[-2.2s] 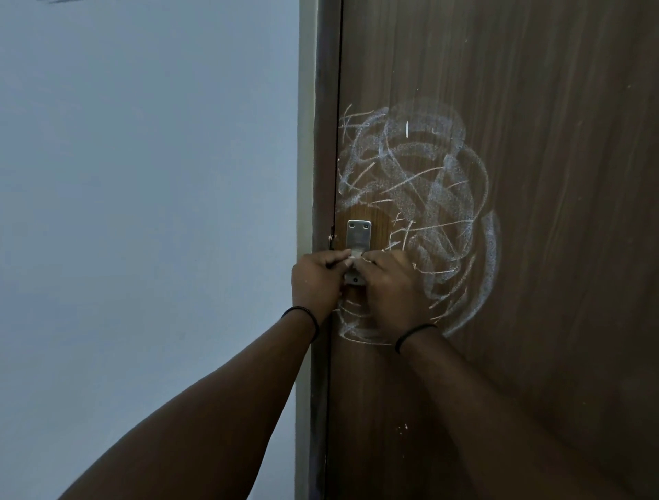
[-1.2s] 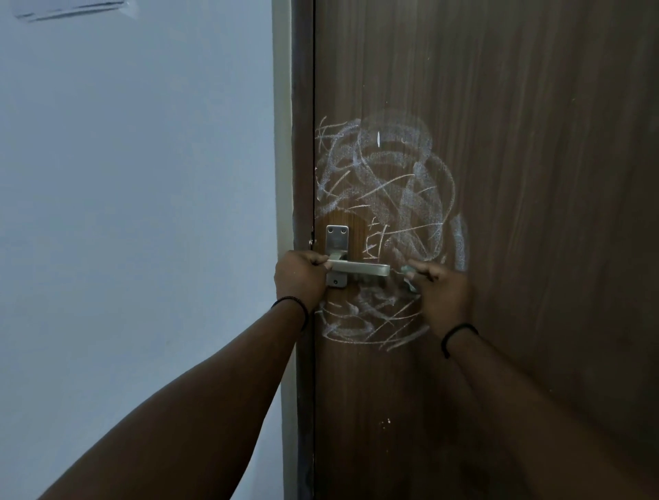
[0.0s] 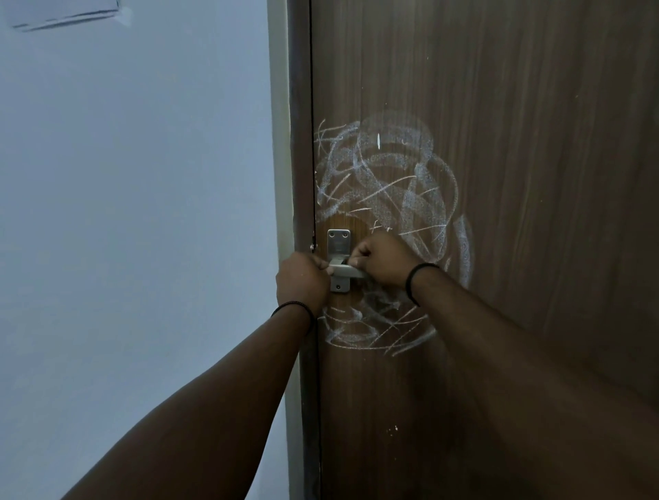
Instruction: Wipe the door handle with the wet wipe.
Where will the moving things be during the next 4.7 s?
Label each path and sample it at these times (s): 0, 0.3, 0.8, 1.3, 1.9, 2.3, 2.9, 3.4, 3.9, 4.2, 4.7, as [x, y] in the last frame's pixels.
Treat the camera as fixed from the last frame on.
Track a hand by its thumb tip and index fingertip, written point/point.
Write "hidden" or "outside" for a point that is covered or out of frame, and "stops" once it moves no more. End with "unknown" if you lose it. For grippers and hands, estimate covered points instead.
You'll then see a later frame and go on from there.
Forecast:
small light green wet wipe: [349, 261] [378, 260] [338, 232] [342, 247] [324, 258] [319, 244] [356, 234] [339, 252] [367, 255] [384, 261] [349, 261]
left hand: [329, 266]/[330, 265] [331, 265]/[330, 269] [329, 266]/[326, 275] [331, 266]/[325, 277] [331, 266]/[320, 276] [330, 267]/[319, 274] [333, 267]/[324, 275] [332, 266]/[324, 275] [333, 266]/[325, 274] [331, 267]/[325, 277] [329, 268]/[322, 256]
right hand: [353, 261]/[353, 270] [378, 257]/[373, 264] [338, 222]/[338, 222] [347, 241]/[348, 246] [329, 252]/[327, 258] [321, 236]/[319, 238] [362, 227]/[359, 234] [347, 251]/[344, 258] [374, 252]/[375, 256] [392, 272]/[392, 266] [351, 277]/[354, 271]

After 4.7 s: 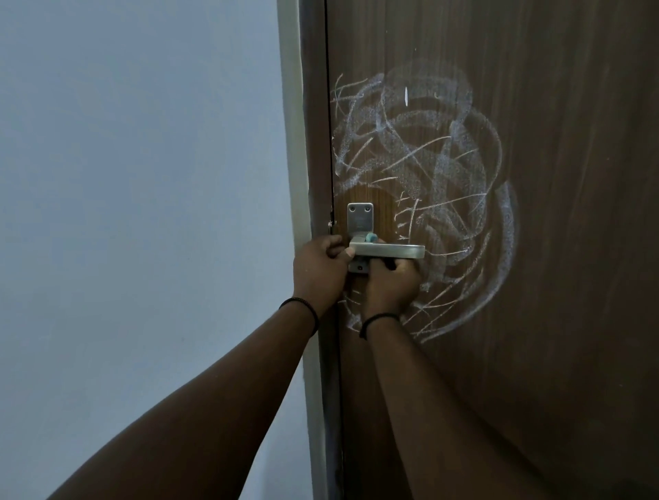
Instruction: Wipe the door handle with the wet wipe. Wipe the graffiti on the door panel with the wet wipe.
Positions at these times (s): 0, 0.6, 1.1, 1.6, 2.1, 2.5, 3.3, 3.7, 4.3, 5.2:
small light green wet wipe: [372, 238] [349, 255] [346, 261] [371, 279] [367, 266] [378, 266] [382, 275] [414, 203] [332, 195] [348, 179]
left hand: [351, 246]/[341, 233] [346, 255]/[348, 253] [339, 257]/[341, 257] [358, 293]/[371, 284] [318, 286]/[334, 283] [362, 249]/[357, 223] [352, 251]/[363, 241] [369, 243]/[364, 229] [367, 245]/[361, 238] [358, 237]/[360, 232]
right hand: [374, 256]/[377, 250] [360, 276]/[356, 262] [384, 293]/[376, 286] [364, 288]/[366, 268] [369, 263]/[375, 262] [384, 263]/[381, 269] [382, 269]/[389, 275] [412, 207]/[411, 202] [345, 190]/[343, 195] [374, 195]/[356, 181]

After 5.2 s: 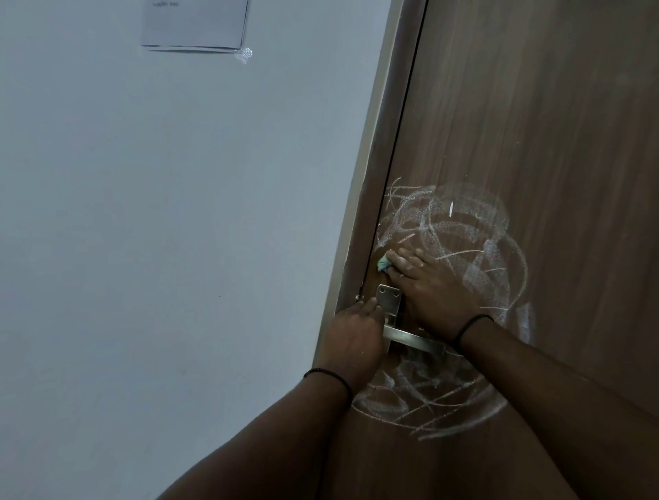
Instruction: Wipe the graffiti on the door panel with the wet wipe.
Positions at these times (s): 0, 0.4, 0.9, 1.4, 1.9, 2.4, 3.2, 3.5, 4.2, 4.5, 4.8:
small light green wet wipe: [384, 264] hidden hidden hidden hidden hidden [381, 215] [406, 199] [414, 225] [417, 205] [447, 195]
left hand: [384, 321]/[386, 315] [383, 318]/[388, 287] [395, 331]/[388, 290] [392, 332]/[388, 290] [391, 329]/[388, 288] [389, 331]/[390, 288] [388, 329]/[390, 288] [392, 335]/[389, 288] [406, 312]/[395, 272] [401, 314]/[392, 273] [401, 311]/[394, 272]
right hand: [406, 285]/[390, 268] [393, 285]/[377, 260] [404, 266]/[396, 233] [397, 245]/[394, 209] [379, 238]/[380, 201] [382, 244]/[382, 206] [379, 236]/[386, 199] [403, 221]/[419, 184] [416, 250]/[426, 213] [409, 230]/[425, 193] [439, 220]/[463, 184]

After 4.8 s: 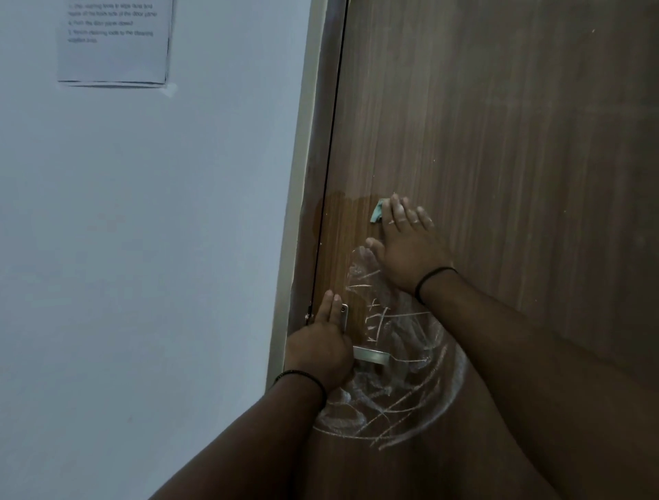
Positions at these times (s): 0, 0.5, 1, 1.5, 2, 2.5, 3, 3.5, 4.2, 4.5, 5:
small light green wet wipe: [378, 211] [387, 213] [383, 218] [382, 238] [403, 242] [369, 257] [354, 261] [364, 261] [372, 287] [375, 290] [418, 261]
left hand: [347, 325]/[338, 288] [337, 328]/[336, 288] [334, 330]/[337, 290] [355, 340]/[350, 297] [343, 327]/[346, 293] [339, 325]/[347, 293] [338, 327]/[346, 293] [340, 325]/[348, 292] [343, 324]/[349, 293] [341, 327]/[348, 293] [344, 317]/[346, 294]
right hand: [373, 236]/[391, 200] [375, 235]/[396, 200] [372, 240]/[391, 206] [382, 261]/[394, 227] [397, 268]/[416, 233] [372, 276]/[381, 245] [360, 280]/[364, 247] [369, 282]/[372, 246] [387, 308]/[381, 273] [382, 318]/[384, 276] [412, 289]/[430, 251]

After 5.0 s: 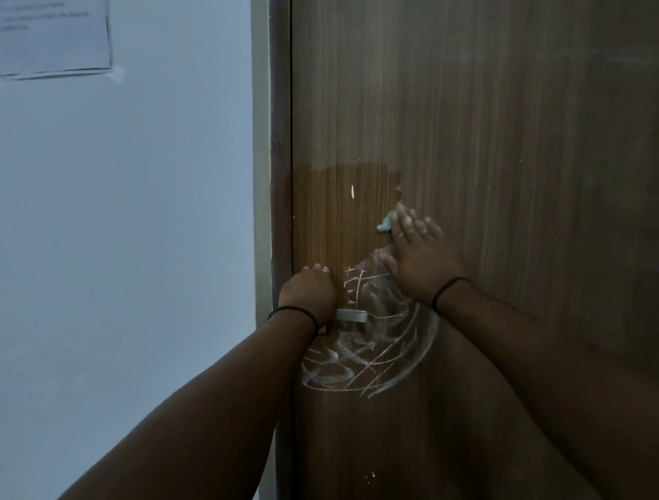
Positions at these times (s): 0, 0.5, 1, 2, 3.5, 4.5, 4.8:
small light green wet wipe: [386, 223] [387, 231] [392, 229] [402, 224] [342, 269] [429, 264] [425, 267]
right hand: [382, 249]/[397, 211] [396, 226]/[392, 224] [404, 191]/[402, 194] [372, 262]/[392, 228] [344, 304]/[339, 276] [412, 307]/[419, 268] [406, 313]/[416, 274]

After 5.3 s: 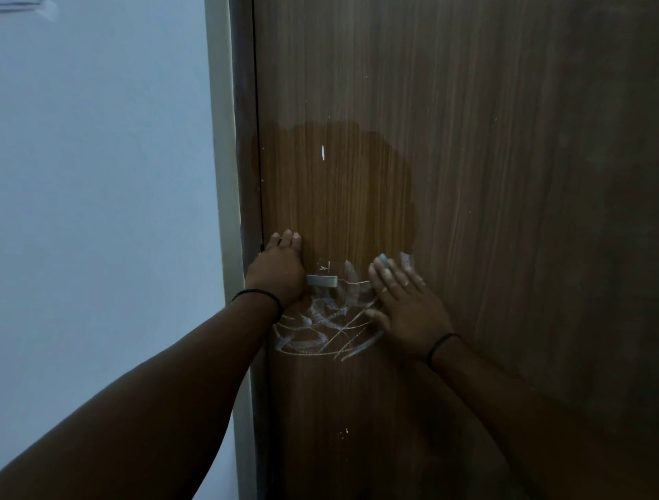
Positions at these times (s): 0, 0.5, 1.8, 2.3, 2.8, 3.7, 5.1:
small light green wet wipe: [383, 259] [413, 249] [412, 293] [420, 288] [383, 286] [360, 252] [328, 292]
left hand: [295, 257]/[294, 230] [301, 264]/[296, 230] [308, 286]/[300, 257] [308, 312]/[303, 274] [306, 327]/[295, 289] [310, 290]/[291, 251] [304, 287]/[293, 250]
right hand: [369, 306]/[375, 265] [395, 292]/[404, 254] [395, 335]/[404, 299] [394, 326]/[410, 292] [362, 332]/[373, 294] [346, 299]/[350, 257] [313, 331]/[320, 290]

